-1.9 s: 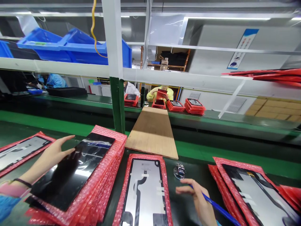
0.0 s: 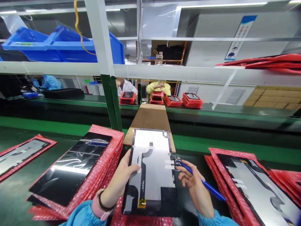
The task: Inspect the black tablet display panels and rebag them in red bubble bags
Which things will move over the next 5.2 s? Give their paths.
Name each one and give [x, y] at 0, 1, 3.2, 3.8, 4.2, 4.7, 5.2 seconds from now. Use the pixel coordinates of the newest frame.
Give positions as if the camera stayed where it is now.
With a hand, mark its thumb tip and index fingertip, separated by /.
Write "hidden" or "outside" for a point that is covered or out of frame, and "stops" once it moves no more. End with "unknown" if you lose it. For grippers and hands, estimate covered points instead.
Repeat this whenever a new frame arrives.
black tablet display panel: [150, 171] [149, 139] [148, 135] [152, 136] [146, 133] [144, 123] [158, 134]
blue pen: [202, 181] [201, 158] [197, 166] [204, 163] [195, 154] [191, 146] [192, 152]
left hand: [140, 167]/[141, 149] [140, 138]/[138, 122] [131, 143]/[120, 131] [142, 137]/[139, 124] [139, 134]/[136, 122] [140, 137]/[142, 124] [160, 168]/[168, 157]
right hand: [192, 165]/[183, 162] [176, 143]/[171, 139] [178, 156]/[179, 157] [176, 144]/[177, 139] [174, 138]/[174, 132] [182, 136]/[176, 127] [180, 144]/[174, 144]

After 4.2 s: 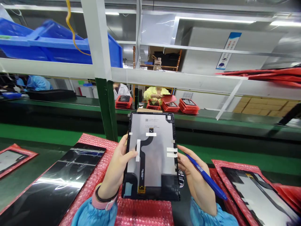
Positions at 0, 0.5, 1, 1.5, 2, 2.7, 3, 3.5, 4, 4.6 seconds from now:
black tablet display panel: [151, 154] [152, 141] [167, 156] [168, 154] [181, 155] [135, 141] [135, 141] [140, 159] [138, 159] [145, 175]
blue pen: [206, 176] [202, 168] [206, 176] [204, 187] [193, 191] [178, 196] [182, 194] [206, 205] [223, 215] [198, 207]
left hand: [139, 150]/[136, 134] [140, 153]/[142, 138] [168, 200]/[178, 186] [168, 207]/[172, 203] [141, 144]/[140, 148] [102, 142]/[104, 141] [103, 140]/[105, 140] [105, 141]/[106, 142] [104, 140]/[105, 143] [117, 147]/[121, 156]
right hand: [181, 155]/[179, 146] [191, 155]/[182, 141] [190, 165]/[180, 163] [189, 181]/[175, 156] unknown

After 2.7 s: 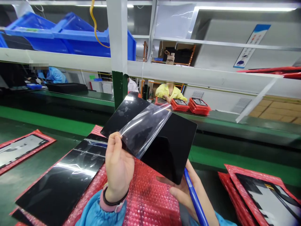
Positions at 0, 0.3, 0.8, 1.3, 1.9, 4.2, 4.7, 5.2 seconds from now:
black tablet display panel: [150, 137] [150, 137] [155, 155] [152, 155] [161, 172] [188, 177] [186, 178] [188, 180]
blue pen: [195, 198] [200, 197] [232, 213] outside [219, 213] [236, 178] [234, 175] [231, 173]
left hand: [119, 135]/[121, 134] [119, 133]/[121, 133] [120, 134]/[120, 136] [118, 134]/[119, 137] [133, 142]/[136, 150] [161, 185]/[147, 158] [169, 192]/[158, 164] [170, 194]/[162, 159]
right hand: [171, 185]/[178, 150] [175, 180]/[179, 153] [192, 182]/[186, 176] [200, 184]/[190, 175] [182, 185]/[178, 173] [207, 171]/[225, 174] unknown

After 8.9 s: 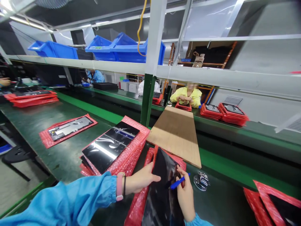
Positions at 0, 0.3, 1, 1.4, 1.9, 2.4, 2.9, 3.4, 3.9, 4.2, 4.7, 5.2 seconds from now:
black tablet display panel: [162, 188] [145, 174] [112, 147] stops
black tablet display panel: hidden [164, 191] [164, 191] [164, 191] [164, 191] [164, 191] [170, 193] [205, 169] [204, 147] [193, 141] [199, 139] [207, 134]
red bubble bag: [145, 191] [133, 173] [117, 150] [115, 147] stops
blue pen: [177, 183] [188, 187] [203, 188] [212, 224] [197, 222] [194, 220] [199, 210] outside [267, 203] [252, 196] [255, 183] [249, 199]
right hand: [176, 176]/[177, 170] [184, 179]/[185, 172] [200, 187]/[200, 173] [199, 194]/[191, 198] [170, 202]/[181, 219] [171, 203]/[182, 219] [187, 192]/[181, 201] [244, 181]/[219, 172] [216, 159]/[214, 165] [203, 159]/[203, 157] [247, 164]/[212, 155] [222, 171]/[208, 156]

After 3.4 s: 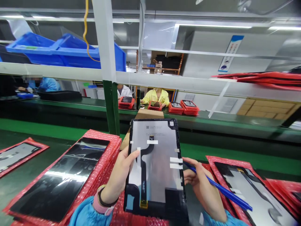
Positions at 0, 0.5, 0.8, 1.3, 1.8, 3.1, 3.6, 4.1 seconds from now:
black tablet display panel: [155, 168] [152, 148] [145, 143] [149, 141] [153, 135] [130, 129] [139, 138] [141, 145]
blue pen: [219, 187] [207, 174] [200, 171] [199, 161] [198, 175] [182, 176] [203, 185] [206, 183]
left hand: [141, 148]/[143, 142] [141, 136]/[144, 132] [143, 139]/[145, 132] [147, 153]/[161, 150] [161, 180]/[172, 184] [114, 131]/[116, 134] unknown
right hand: [195, 162]/[181, 160] [175, 151]/[175, 156] [167, 154]/[168, 151] [193, 148]/[173, 147] [179, 160]/[171, 149] [162, 166]/[163, 150] [175, 167]/[176, 163] [175, 163]/[169, 164]

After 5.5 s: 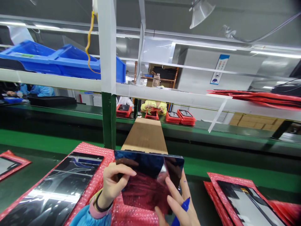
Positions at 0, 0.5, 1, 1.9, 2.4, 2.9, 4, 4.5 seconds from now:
black tablet display panel: [148, 180] [168, 195] [175, 191] [170, 190] [179, 193] [167, 195] [163, 199] [164, 201]
blue pen: [182, 211] [208, 202] [233, 194] [206, 181] [203, 184] [201, 185] [219, 200] [217, 193]
left hand: [130, 172]/[135, 176] [141, 191]/[150, 182] [147, 199]/[124, 162] [159, 205]/[161, 183] unknown

